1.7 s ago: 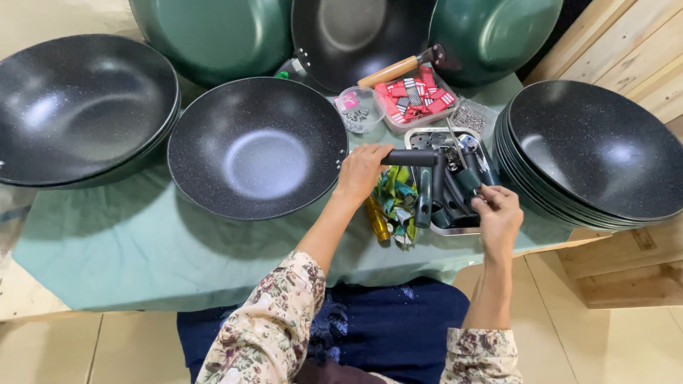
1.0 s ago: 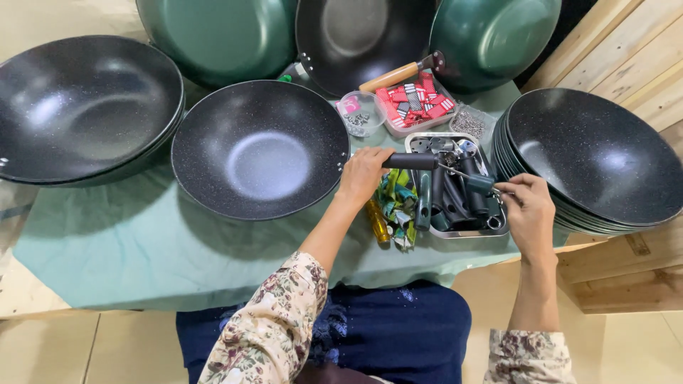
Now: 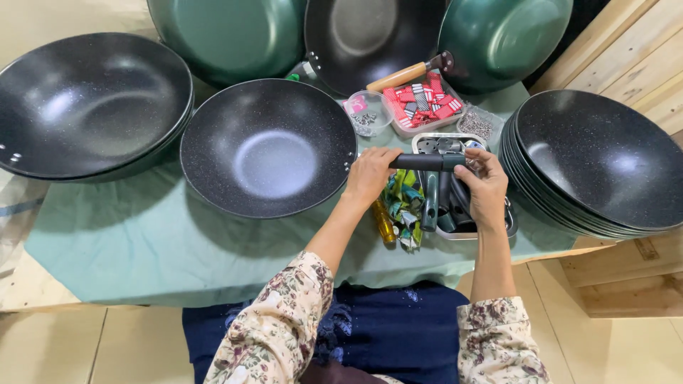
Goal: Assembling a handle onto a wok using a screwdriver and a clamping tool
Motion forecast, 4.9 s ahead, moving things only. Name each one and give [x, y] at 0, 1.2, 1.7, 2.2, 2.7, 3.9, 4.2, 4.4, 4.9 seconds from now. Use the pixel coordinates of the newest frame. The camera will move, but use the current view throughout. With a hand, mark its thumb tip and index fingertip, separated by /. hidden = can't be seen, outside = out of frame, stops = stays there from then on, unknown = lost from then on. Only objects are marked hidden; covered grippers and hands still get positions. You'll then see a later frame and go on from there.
left hand: [394, 172]/[400, 152] [443, 160]/[438, 162] [447, 157]/[442, 161] [445, 156]/[442, 160] [445, 155]/[440, 158] [445, 157]/[440, 162] [445, 157]/[440, 163] [445, 159]/[440, 164] [447, 162]/[440, 162]
right hand: [458, 165]/[471, 150] [455, 160]/[485, 134] [486, 155]/[484, 148] [475, 161]/[478, 151] [473, 162]/[478, 148] [474, 158]/[475, 146] [472, 160]/[475, 150] [472, 155]/[474, 147] [469, 155]/[470, 150]

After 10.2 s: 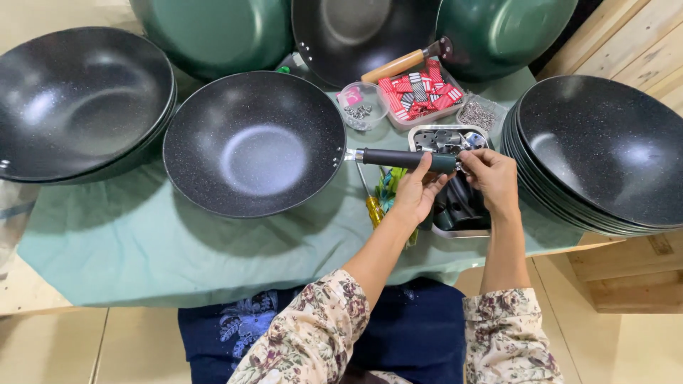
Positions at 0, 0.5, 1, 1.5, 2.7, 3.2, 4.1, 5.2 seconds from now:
right hand: [463, 153]/[463, 154] [465, 164]/[463, 157] [464, 161]/[460, 153] [458, 152]/[465, 168] [462, 151]/[470, 165] [463, 169]/[458, 159] [459, 155]/[462, 156] [468, 155]/[466, 145]

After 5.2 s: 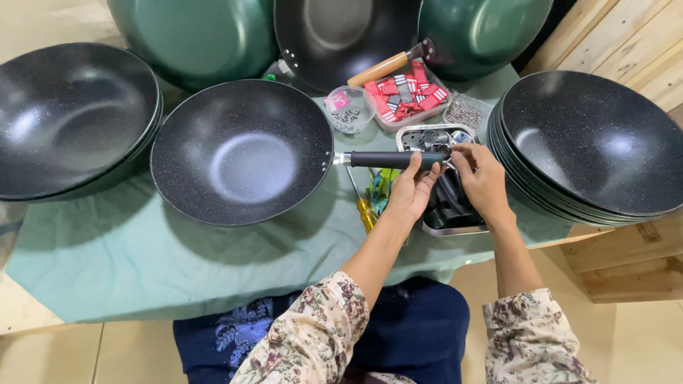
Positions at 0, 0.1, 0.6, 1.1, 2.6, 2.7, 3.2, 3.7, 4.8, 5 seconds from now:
left hand: [419, 151]/[423, 156] [420, 152]/[422, 158] [420, 149]/[423, 156] [419, 150]/[423, 158] [369, 167]/[374, 146] stops
right hand: [455, 154]/[453, 145] [450, 168]/[449, 154] [453, 154]/[454, 151] [448, 151]/[453, 169] [448, 150]/[454, 167] [448, 151]/[452, 164] [452, 156]/[449, 136] [451, 154]/[449, 142] [454, 148]/[454, 154] [451, 150]/[455, 155]

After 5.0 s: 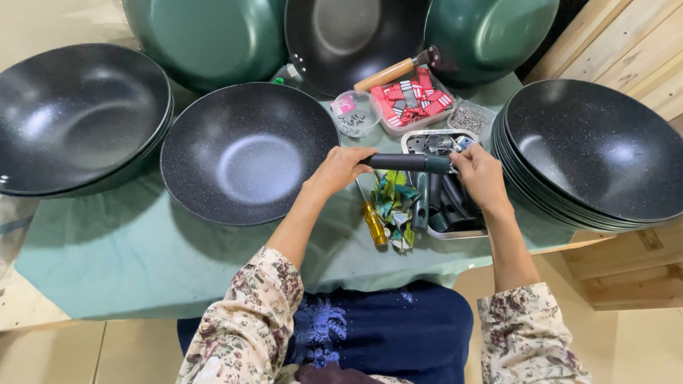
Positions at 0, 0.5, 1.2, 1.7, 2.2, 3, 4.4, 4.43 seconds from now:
left hand: [373, 169]/[379, 151] [374, 171]/[379, 151] [438, 173]/[442, 150] stops
right hand: [453, 156]/[458, 161] [451, 154]/[453, 162] [451, 152]/[452, 159] [456, 171]/[458, 146] [451, 157]/[453, 165] [453, 159]/[451, 163] [453, 162]/[455, 153] [454, 163]/[455, 154]

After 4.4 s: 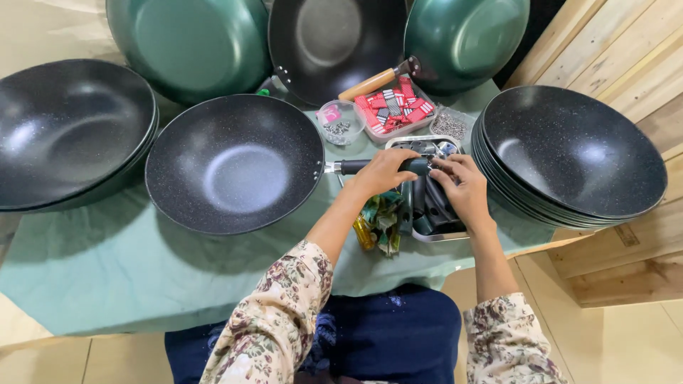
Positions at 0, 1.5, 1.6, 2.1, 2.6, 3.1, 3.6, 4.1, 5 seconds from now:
right hand: [434, 168]/[435, 159] [431, 161]/[434, 173] [430, 159]/[435, 174] [432, 173]/[428, 164] [431, 158]/[430, 165] [435, 165]/[433, 169] [437, 157]/[436, 151] [431, 162]/[433, 175] [429, 160]/[435, 177]

